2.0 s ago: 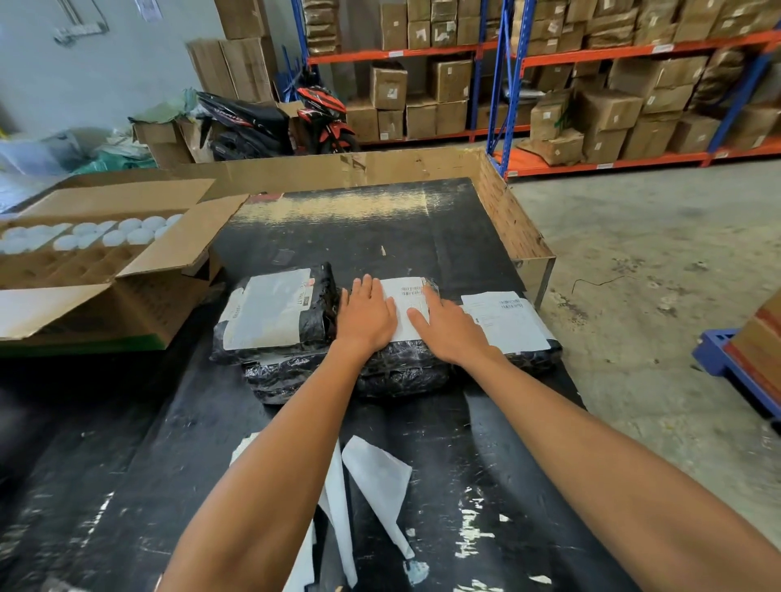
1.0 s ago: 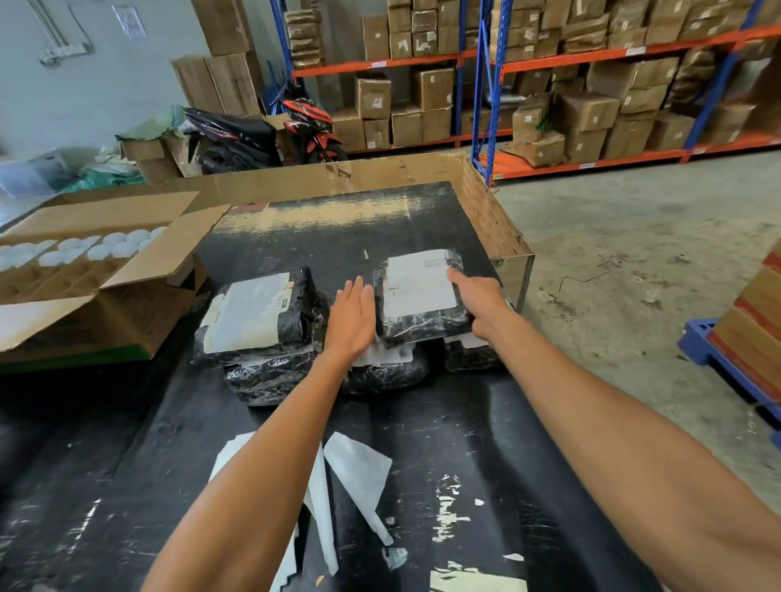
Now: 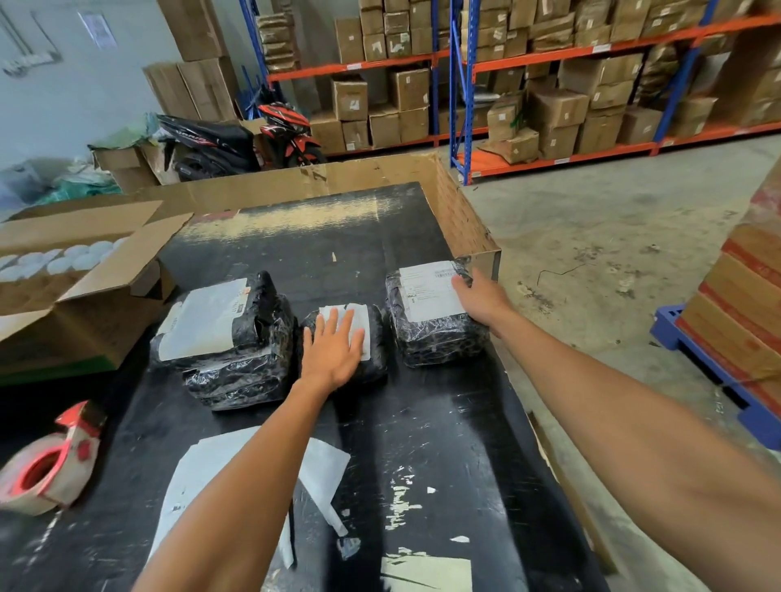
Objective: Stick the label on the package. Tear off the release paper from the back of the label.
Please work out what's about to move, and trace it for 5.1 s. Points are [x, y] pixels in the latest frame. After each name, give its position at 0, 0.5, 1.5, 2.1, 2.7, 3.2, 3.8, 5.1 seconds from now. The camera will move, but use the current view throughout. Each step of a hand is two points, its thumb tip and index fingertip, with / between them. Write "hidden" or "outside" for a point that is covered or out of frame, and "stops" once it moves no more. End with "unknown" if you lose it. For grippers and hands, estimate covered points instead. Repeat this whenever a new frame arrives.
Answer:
white barcode shipping label: hidden [212, 514] [222, 508] [248, 429] [294, 416] [306, 410] [305, 409] [342, 378]
left hand: [358, 330]/[350, 310] [256, 444]/[282, 426] [216, 461]/[226, 443] [201, 409]/[234, 426] [304, 387]/[303, 378] [314, 384]/[311, 376] [314, 384]/[311, 375] [316, 361]/[323, 362]
right hand: [453, 276]/[469, 272] [332, 410]/[323, 410] [237, 469]/[263, 474] [282, 398]/[278, 397] [340, 375]/[333, 375] [352, 381]/[347, 387] [350, 384]/[346, 390] [340, 368]/[335, 378]

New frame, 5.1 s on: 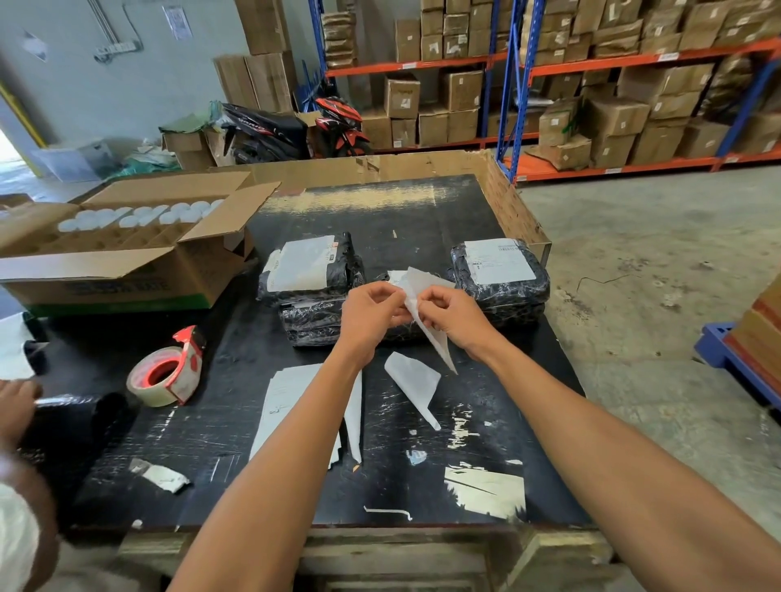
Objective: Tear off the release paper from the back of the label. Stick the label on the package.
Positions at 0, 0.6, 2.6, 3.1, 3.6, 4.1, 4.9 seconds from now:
white barcode shipping label: [427, 311] [415, 317] [344, 309] [381, 293] [425, 298] [435, 314] [406, 246]
white release paper sheet: hidden hidden [383, 396] [390, 412] stops
left hand: [401, 300]/[406, 302] [404, 302]/[409, 306] [313, 287]/[323, 294] [356, 285]/[371, 293] [387, 274]/[406, 286] [412, 320]/[413, 321] [379, 258]/[379, 236]
right hand: [419, 309]/[416, 315] [416, 284]/[417, 289] [420, 372]/[416, 369] [384, 357]/[393, 300] [461, 291]/[456, 299] [455, 309]/[447, 303] [421, 258]/[420, 255]

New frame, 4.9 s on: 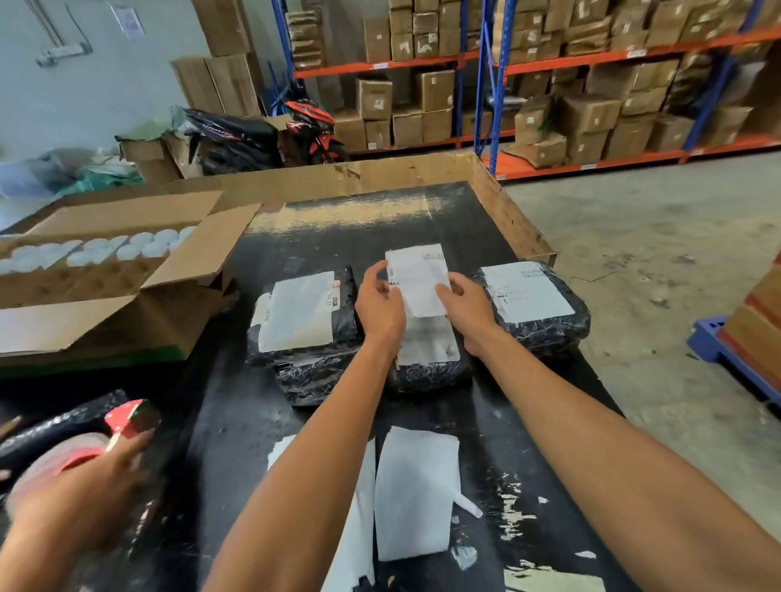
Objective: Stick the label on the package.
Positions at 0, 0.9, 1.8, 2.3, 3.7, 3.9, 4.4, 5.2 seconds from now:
small black plastic-wrapped package: [428, 350] [428, 350] [428, 350] [428, 350] [428, 350] [430, 350] [432, 344] [530, 271]
white barcode shipping label: [419, 280] [426, 322] [426, 330] [427, 336] [429, 340] [425, 338] [421, 329] [517, 258]
left hand: [389, 296]/[387, 269] [403, 325]/[410, 314] [397, 329]/[406, 337] [398, 337]/[396, 326] [417, 327]/[391, 311] [410, 325]/[386, 313] [405, 320]/[386, 311] [448, 329]/[430, 328]
right hand: [437, 292]/[434, 287] [451, 322]/[437, 325] [448, 331]/[445, 335] [455, 336]/[457, 321] [447, 331]/[455, 343] [439, 325]/[453, 331] [436, 315]/[452, 311] [555, 237]/[555, 246]

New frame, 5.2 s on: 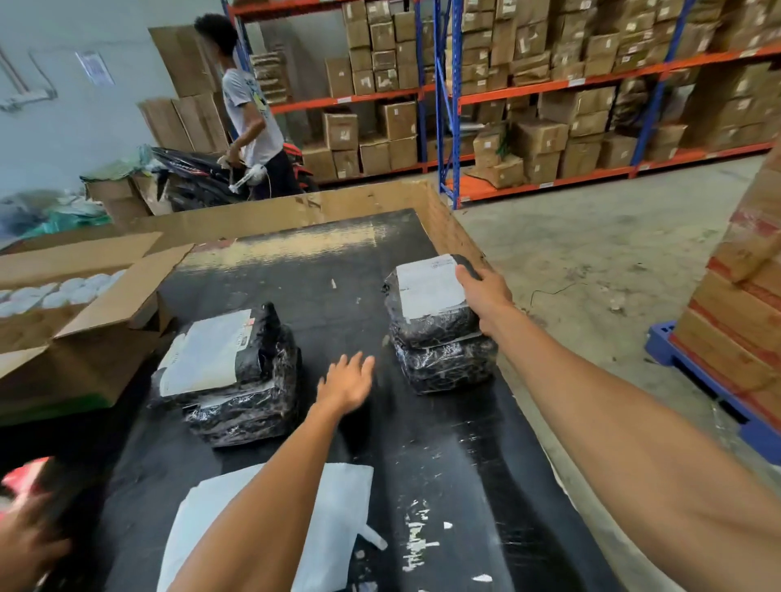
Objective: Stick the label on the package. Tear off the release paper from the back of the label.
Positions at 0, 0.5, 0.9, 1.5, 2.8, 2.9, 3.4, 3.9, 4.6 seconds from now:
white barcode shipping label: [207, 522] [207, 522] [207, 522] [207, 522] [318, 480] [327, 471] [370, 438] [356, 441] [382, 450]
left hand: [371, 358]/[360, 357] [364, 393]/[352, 371] [363, 408]/[353, 384] [220, 471]/[247, 452] [283, 433]/[299, 457] [319, 430]/[324, 425] [370, 409]/[365, 401] [360, 414]/[355, 402] [373, 408]/[335, 377]
right hand: [459, 265]/[465, 272] [446, 285]/[469, 273] [477, 297]/[479, 284] [295, 459]/[290, 472] [344, 430]/[339, 428] [357, 428]/[354, 425] [409, 391]/[400, 394] [395, 403]/[391, 406] [387, 400]/[382, 411]

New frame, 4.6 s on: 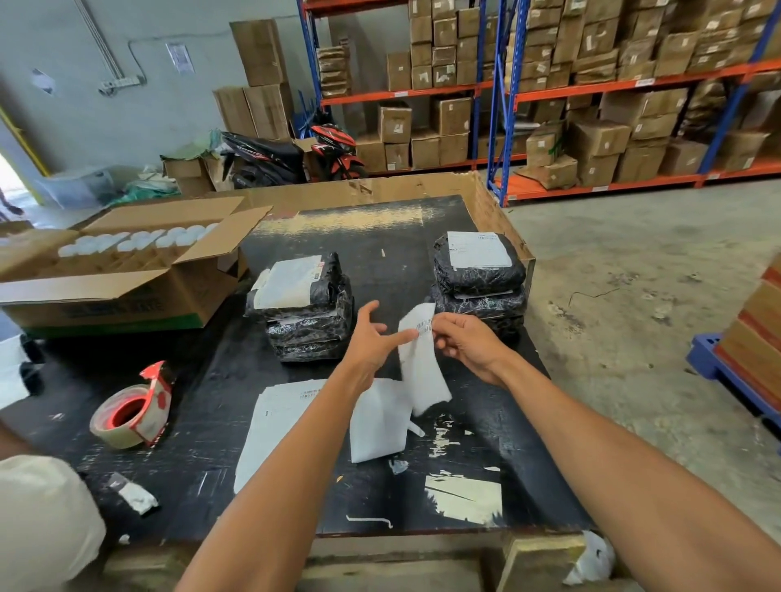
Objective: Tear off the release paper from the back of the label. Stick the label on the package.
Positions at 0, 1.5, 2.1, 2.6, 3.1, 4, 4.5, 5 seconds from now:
white barcode shipping label: [422, 359] [439, 338] [432, 339] [384, 305] [324, 302] [376, 304] [393, 297] [375, 297]
white release paper sheet: hidden hidden hidden [434, 309] [439, 350] [383, 425] stops
left hand: [416, 332]/[386, 311] [411, 312]/[415, 313] [416, 293]/[427, 317] [356, 311]/[362, 309] [283, 295]/[289, 295] [360, 293]/[379, 302] [375, 306]/[383, 313] [341, 299]/[344, 299]
right hand: [428, 326]/[424, 333] [416, 302]/[415, 305] [415, 306]/[423, 309] [452, 323]/[446, 315] [450, 358]/[448, 351] [412, 325]/[401, 324] [406, 303]/[408, 301] [401, 302]/[400, 302]

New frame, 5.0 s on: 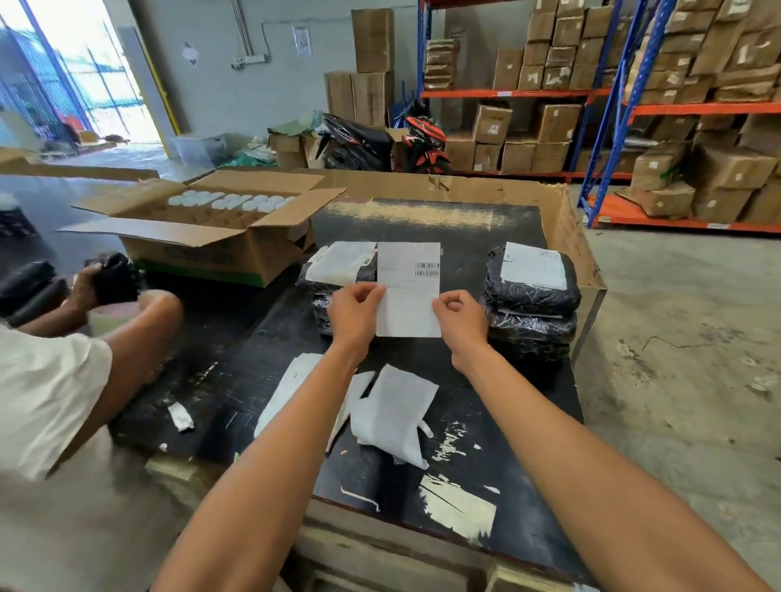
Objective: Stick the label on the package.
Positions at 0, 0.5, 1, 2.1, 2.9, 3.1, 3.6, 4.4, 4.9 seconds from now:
flat black package with large label: [339, 266] [339, 266] [339, 266] [339, 266] [345, 265] [349, 265] [397, 295] [524, 392] [526, 391]
white barcode shipping label: [408, 289] [342, 248] [343, 254] [345, 259] [349, 259] [354, 258] [408, 292] [526, 384] [530, 386]
left hand: [380, 286]/[384, 286] [318, 246]/[321, 250] [322, 251]/[322, 250] [332, 247]/[332, 240] [324, 245]/[326, 238] [329, 239]/[331, 231] [360, 272]/[369, 275] [386, 321]/[378, 291] [374, 332]/[376, 308]
right hand: [438, 300]/[437, 301] [370, 256]/[386, 254] [369, 257]/[380, 254] [339, 261]/[393, 252] [368, 245]/[384, 254] [384, 243]/[400, 248] [432, 279]/[430, 285] [548, 357]/[568, 349] [484, 359]/[480, 354]

